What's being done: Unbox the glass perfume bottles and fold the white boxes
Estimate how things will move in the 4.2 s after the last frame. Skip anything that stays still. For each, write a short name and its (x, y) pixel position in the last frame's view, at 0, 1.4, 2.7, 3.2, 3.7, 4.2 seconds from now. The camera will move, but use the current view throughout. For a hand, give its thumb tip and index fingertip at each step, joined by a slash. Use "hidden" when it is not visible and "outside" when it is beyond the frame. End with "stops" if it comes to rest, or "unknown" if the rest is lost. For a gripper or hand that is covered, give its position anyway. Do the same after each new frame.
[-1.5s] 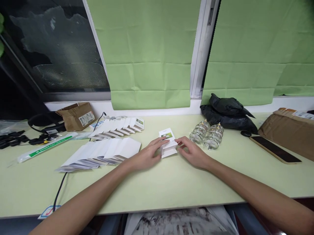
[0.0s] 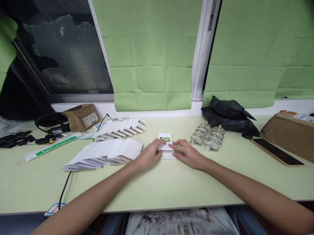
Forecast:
left hand: (159, 150)/(167, 145) (168, 153)/(171, 146) (165, 146)/(162, 139) (165, 145)/(161, 131) (165, 143)/(158, 127) (152, 138)/(151, 132)
right hand: (175, 154)/(168, 146) (177, 153)/(172, 153) (177, 148)/(173, 140) (178, 146)/(179, 137) (178, 148)/(179, 133) (177, 150)/(178, 134)

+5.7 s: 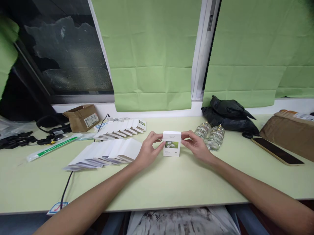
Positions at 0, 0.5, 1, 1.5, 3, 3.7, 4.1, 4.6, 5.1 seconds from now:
white box with green flower picture: (172, 144) (172, 147) (173, 147) (173, 147) (173, 145) (172, 145) (165, 123) (165, 126) (165, 126)
left hand: (164, 142)/(167, 138) (161, 142)/(165, 142) (165, 144)/(165, 142) (167, 143)/(169, 143) (171, 151)/(166, 143) (170, 149)/(168, 144) (166, 128)/(160, 123) (160, 133)/(158, 124) (150, 125)/(144, 121)
right hand: (183, 141)/(181, 138) (184, 140)/(180, 141) (181, 144)/(178, 143) (180, 144)/(179, 147) (188, 139)/(186, 131) (182, 147)/(179, 144) (182, 146)/(179, 139) stops

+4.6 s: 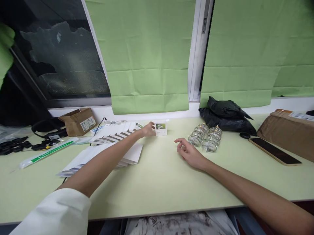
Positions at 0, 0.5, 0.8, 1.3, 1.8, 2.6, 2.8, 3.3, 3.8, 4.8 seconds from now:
white box with green flower picture: (139, 126) (142, 129) (146, 128) (147, 129) (140, 116) (168, 149) (167, 147) (166, 150) (165, 148) (164, 147)
left hand: (157, 135)/(155, 127) (147, 127)/(141, 123) (151, 129)/(147, 126) (154, 128)/(145, 123) (145, 116)/(134, 110) (160, 155)/(168, 148) (162, 160)/(169, 148) (165, 159)/(170, 148) (160, 161)/(169, 148) (166, 158)/(169, 147)
right hand: (178, 149)/(175, 143) (178, 149)/(175, 144) (178, 149)/(175, 144) (178, 149)/(175, 143) (178, 149)/(175, 144) (179, 147)/(174, 144) (179, 152)/(172, 142) (178, 156)/(171, 148) (179, 156)/(174, 144) (177, 156)/(172, 157)

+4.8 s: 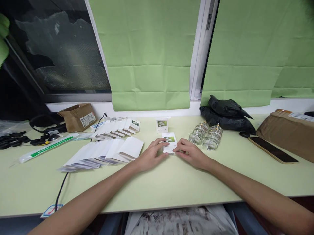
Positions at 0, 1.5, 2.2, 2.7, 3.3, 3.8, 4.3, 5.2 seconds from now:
white box with green flower picture: (169, 143) (169, 142) (170, 143) (170, 145) (169, 144) (170, 145) (172, 145) (173, 151)
left hand: (168, 154)/(171, 144) (165, 147)/(166, 138) (166, 146)/(163, 130) (166, 148)/(163, 139) (162, 144)/(161, 138) (161, 142)/(164, 135) (163, 142)/(165, 144) (164, 140)/(165, 144)
right hand: (178, 153)/(174, 153) (176, 149)/(175, 138) (178, 147)/(179, 132) (179, 147)/(177, 136) (183, 141)/(177, 139) (181, 144)/(178, 147) (183, 139)/(178, 140) (183, 140)/(182, 142)

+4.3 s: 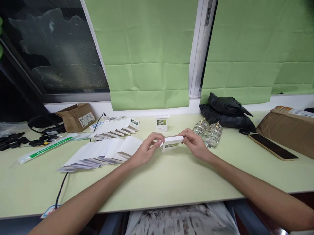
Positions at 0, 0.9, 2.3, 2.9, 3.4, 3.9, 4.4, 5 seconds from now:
white box with green flower picture: (171, 144) (173, 149) (172, 148) (171, 149) (171, 148) (170, 147) (183, 116) (179, 123)
left hand: (162, 141)/(164, 143) (163, 139)/(165, 142) (170, 151)/(171, 149) (169, 149)/(170, 150) (158, 141)/(161, 132) (152, 137)/(157, 130) stops
right hand: (182, 138)/(177, 138) (183, 139)/(181, 141) (180, 145)/(180, 148) (178, 148)/(174, 146) (186, 139)/(175, 136) (172, 147)/(168, 139) (183, 114)/(182, 109) (180, 121)/(178, 117)

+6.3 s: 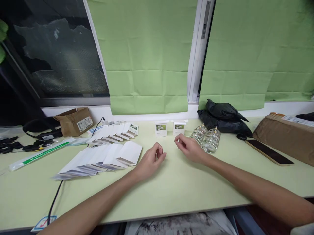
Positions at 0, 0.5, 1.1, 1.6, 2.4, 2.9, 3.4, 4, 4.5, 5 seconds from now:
plain white folded cardboard insert: (131, 153) (131, 153) (132, 152) (157, 158) (171, 154) (168, 154) (165, 153) (165, 151) (165, 154) (167, 156)
left hand: (165, 152)/(161, 155) (168, 157)/(162, 162) (152, 146)/(147, 140) (161, 150)/(158, 151) (162, 159)/(168, 154) (166, 175)/(168, 149) (163, 154)/(166, 147) (167, 158)/(164, 140) (165, 156)/(163, 140) (165, 159)/(162, 139)
right hand: (177, 144)/(176, 144) (175, 153)/(175, 155) (175, 154)/(174, 156) (175, 155)/(173, 156) (179, 151)/(177, 147) (177, 149)/(175, 145) (175, 154)/(173, 152) (175, 154)/(172, 145) (175, 158)/(170, 154) (174, 157)/(173, 156)

